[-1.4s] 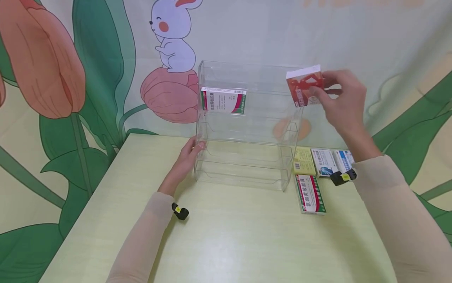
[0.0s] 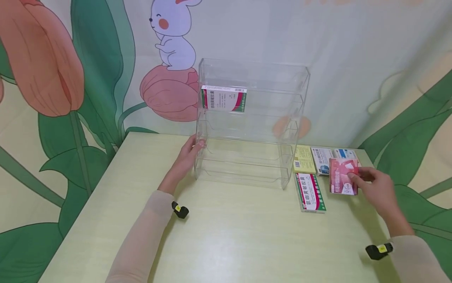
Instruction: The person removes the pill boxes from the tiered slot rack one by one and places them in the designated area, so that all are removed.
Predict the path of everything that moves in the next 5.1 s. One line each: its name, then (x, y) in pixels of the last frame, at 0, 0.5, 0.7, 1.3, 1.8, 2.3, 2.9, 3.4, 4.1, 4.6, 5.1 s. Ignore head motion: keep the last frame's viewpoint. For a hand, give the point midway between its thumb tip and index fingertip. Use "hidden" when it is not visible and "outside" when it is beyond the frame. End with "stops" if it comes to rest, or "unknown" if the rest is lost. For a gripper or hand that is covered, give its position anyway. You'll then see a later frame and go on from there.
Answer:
red pill box: (344, 176) (340, 191) (338, 193) (337, 194) (341, 191) stops
white pill box with green and magenta trim: (224, 99) (224, 99) (224, 99) (224, 99) (224, 99) (224, 99) (224, 99) (224, 99) (227, 96) (240, 91) (276, 93)
right hand: (342, 169) (337, 181) (335, 184) (334, 186) (329, 171) (299, 139) (249, 113) (232, 105) (236, 102) (251, 98) (282, 99)

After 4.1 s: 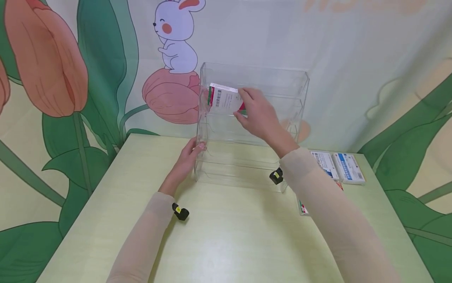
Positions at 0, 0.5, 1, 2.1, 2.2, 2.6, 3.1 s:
white pill box with green and magenta trim: (228, 99) (240, 94) (276, 97) (366, 159) (366, 167) (364, 187) (365, 201)
right hand: (236, 105) (251, 101) (282, 102) (366, 158) (366, 164) (363, 183) (363, 194)

